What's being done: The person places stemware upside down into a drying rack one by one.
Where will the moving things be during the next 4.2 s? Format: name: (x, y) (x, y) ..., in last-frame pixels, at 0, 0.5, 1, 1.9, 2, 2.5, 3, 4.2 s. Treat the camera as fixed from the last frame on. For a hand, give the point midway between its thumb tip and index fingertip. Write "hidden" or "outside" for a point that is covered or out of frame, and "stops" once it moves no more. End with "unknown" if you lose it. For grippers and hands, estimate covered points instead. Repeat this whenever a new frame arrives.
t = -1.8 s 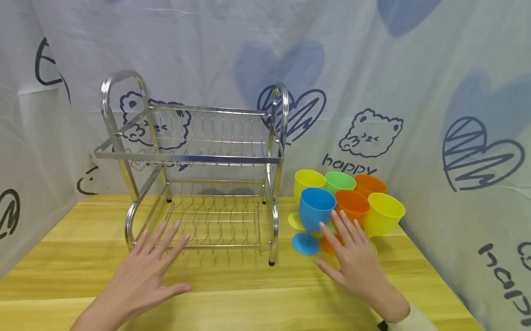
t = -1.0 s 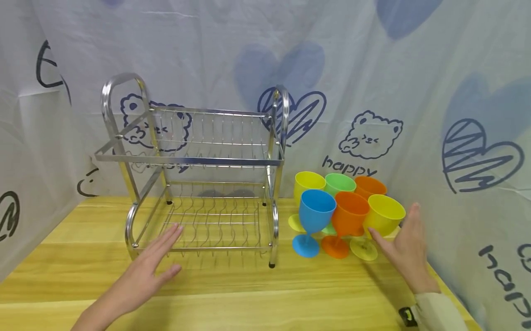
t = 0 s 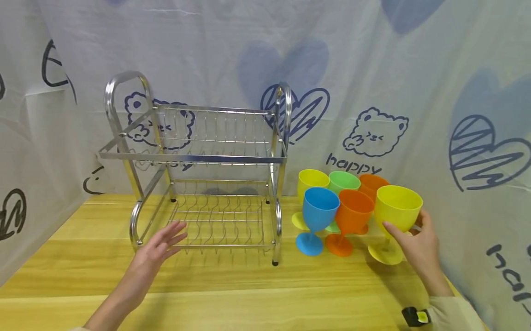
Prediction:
yellow plastic goblet: (397, 215) (377, 218) (350, 222) (296, 233) (292, 236) (280, 239) (282, 237) (276, 208)
left hand: (178, 226) (193, 220) (220, 217) (264, 220) (266, 221) (273, 230) (271, 229) (242, 206)
right hand: (391, 211) (371, 211) (345, 216) (296, 232) (291, 234) (276, 238) (278, 237) (284, 207)

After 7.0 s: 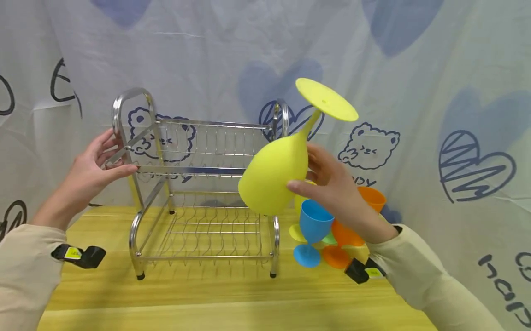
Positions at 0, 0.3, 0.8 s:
yellow plastic goblet: (279, 168) (258, 138) (218, 107)
right hand: (287, 162) (268, 135) (226, 105)

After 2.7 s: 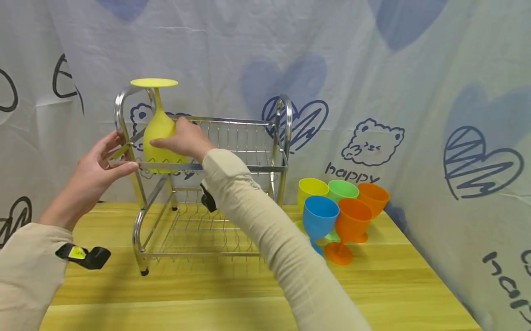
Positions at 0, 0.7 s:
right hand: (166, 139) (177, 96)

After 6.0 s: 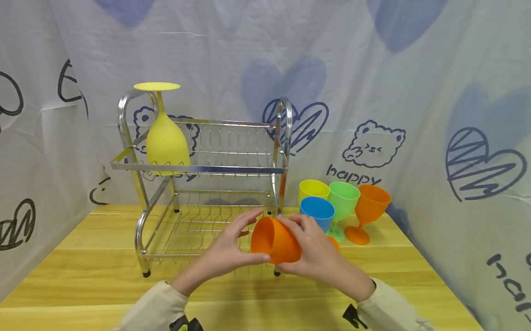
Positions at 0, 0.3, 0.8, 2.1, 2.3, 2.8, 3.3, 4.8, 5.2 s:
orange plastic goblet: (283, 243) (279, 244) (274, 233) (274, 226) (273, 224) (292, 211) (311, 188) (241, 116) (219, 122)
left hand: (267, 228) (268, 232) (256, 224) (242, 219) (241, 218) (185, 191) (120, 143) (133, 150) (133, 151)
right hand: (274, 238) (269, 239) (272, 238) (276, 214) (276, 213) (292, 203) (311, 180) (241, 113) (220, 119)

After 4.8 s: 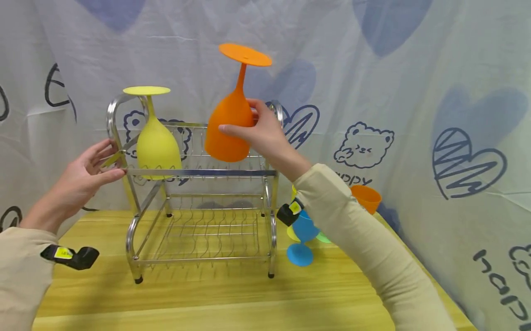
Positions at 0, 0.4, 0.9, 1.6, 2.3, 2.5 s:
orange plastic goblet: (231, 120) (210, 125) (199, 135) (197, 143) stops
right hand: (232, 116) (211, 122) (200, 134) (196, 143) (199, 129) (203, 119)

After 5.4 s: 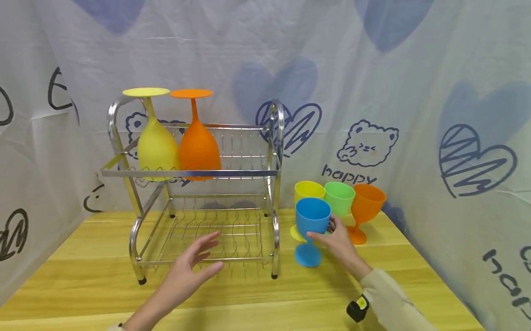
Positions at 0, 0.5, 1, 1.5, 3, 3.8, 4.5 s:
blue plastic goblet: (312, 223) (311, 229) (300, 237) (288, 249) (275, 229) (283, 232) (309, 211)
left hand: (223, 242) (231, 242) (247, 240) (268, 241) (246, 227) (250, 228) (214, 210)
right hand: (313, 219) (311, 223) (297, 233) (285, 246) (294, 243) (290, 224) (318, 201)

